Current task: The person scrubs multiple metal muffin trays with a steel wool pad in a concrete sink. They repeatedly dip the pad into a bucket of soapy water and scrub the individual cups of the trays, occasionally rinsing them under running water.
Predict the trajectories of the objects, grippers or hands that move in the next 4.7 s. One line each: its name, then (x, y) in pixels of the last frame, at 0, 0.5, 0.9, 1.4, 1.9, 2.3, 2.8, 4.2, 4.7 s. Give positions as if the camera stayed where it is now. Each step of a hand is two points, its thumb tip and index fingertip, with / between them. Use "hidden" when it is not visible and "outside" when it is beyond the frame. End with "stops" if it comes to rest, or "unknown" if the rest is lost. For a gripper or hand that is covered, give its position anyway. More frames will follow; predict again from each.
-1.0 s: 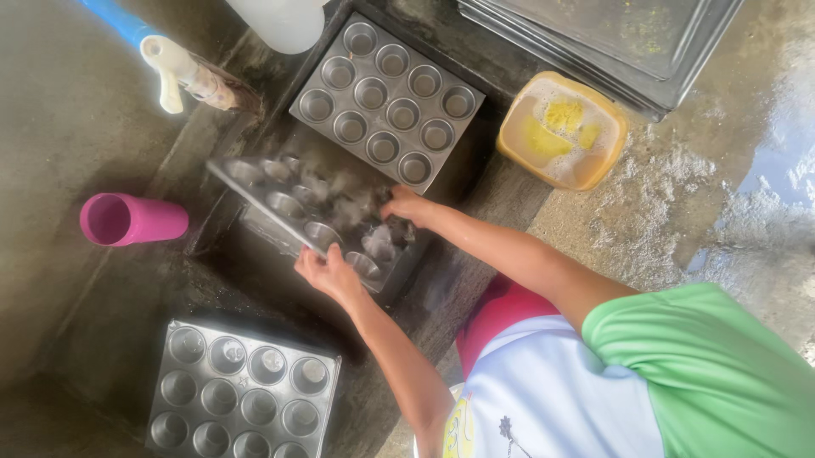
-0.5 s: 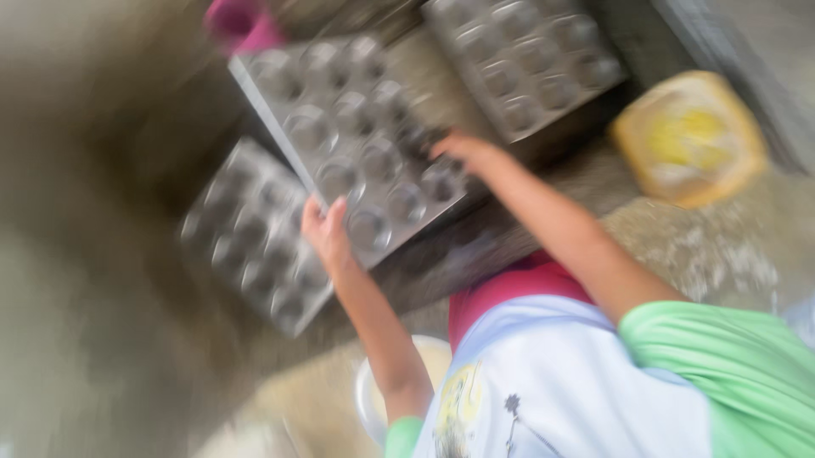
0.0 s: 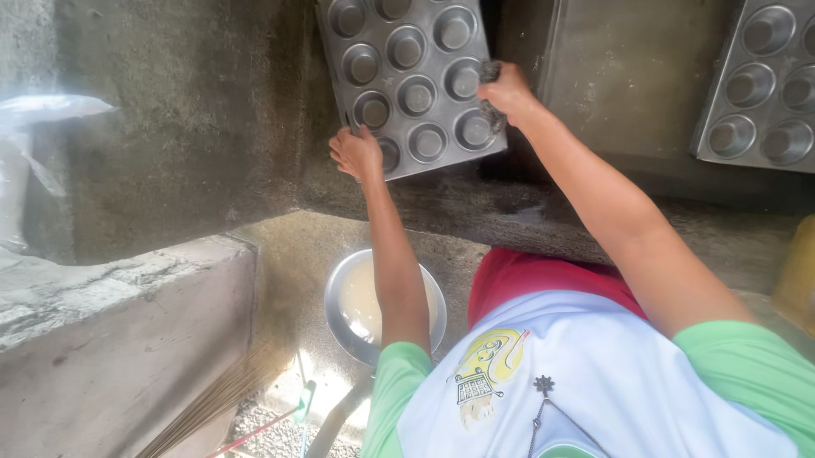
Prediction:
metal muffin tray: (410, 71) (386, 64) stops
metal muffin tray: (779, 66) (779, 66) (779, 66) (807, 57) (576, 53) (570, 61) (583, 55) (585, 50) (583, 45)
steel wool pad: (492, 94) (584, 126) (730, 157) outside (646, 63) (662, 63) (543, 60) outside outside
left hand: (365, 127)/(347, 127) (418, 101)/(395, 80) (696, 102)/(675, 75) (692, 117)/(690, 97) (518, 123)/(501, 107) (514, 119)/(493, 101) (521, 107)/(511, 116) (528, 117)/(509, 106) (519, 109)/(510, 111)
right hand: (481, 94)/(479, 80) (578, 109)/(582, 106) (733, 150)/(748, 124) outside (634, 83)/(655, 59) (642, 77)/(668, 54) (546, 59)/(543, 57) outside outside

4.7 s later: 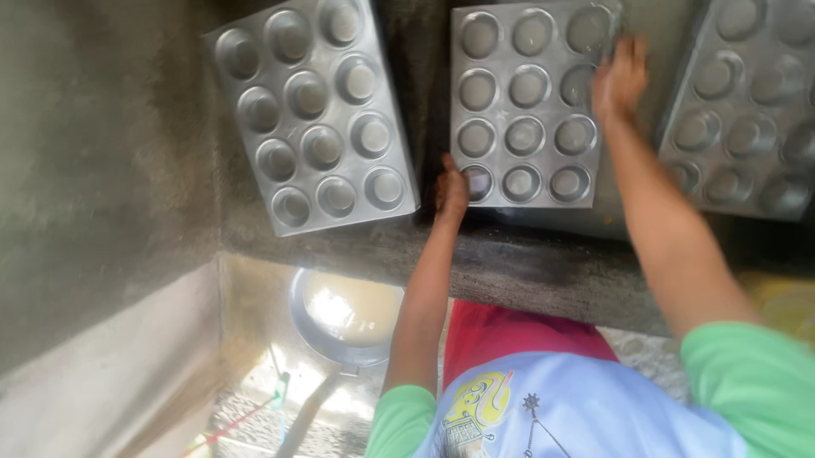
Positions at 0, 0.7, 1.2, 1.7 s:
metal muffin tray: (527, 109) (547, 91) (335, 144) (309, 154)
steel wool pad: (611, 53) (564, 177) (462, 163) (436, 182)
left hand: (463, 166)/(454, 164) (502, 203)/(503, 183) (303, 213)/(278, 182) (340, 221)/(324, 203)
right hand: (601, 67)/(612, 51) (565, 162)/(560, 145) (445, 158)/(440, 129) (414, 169)/(414, 154)

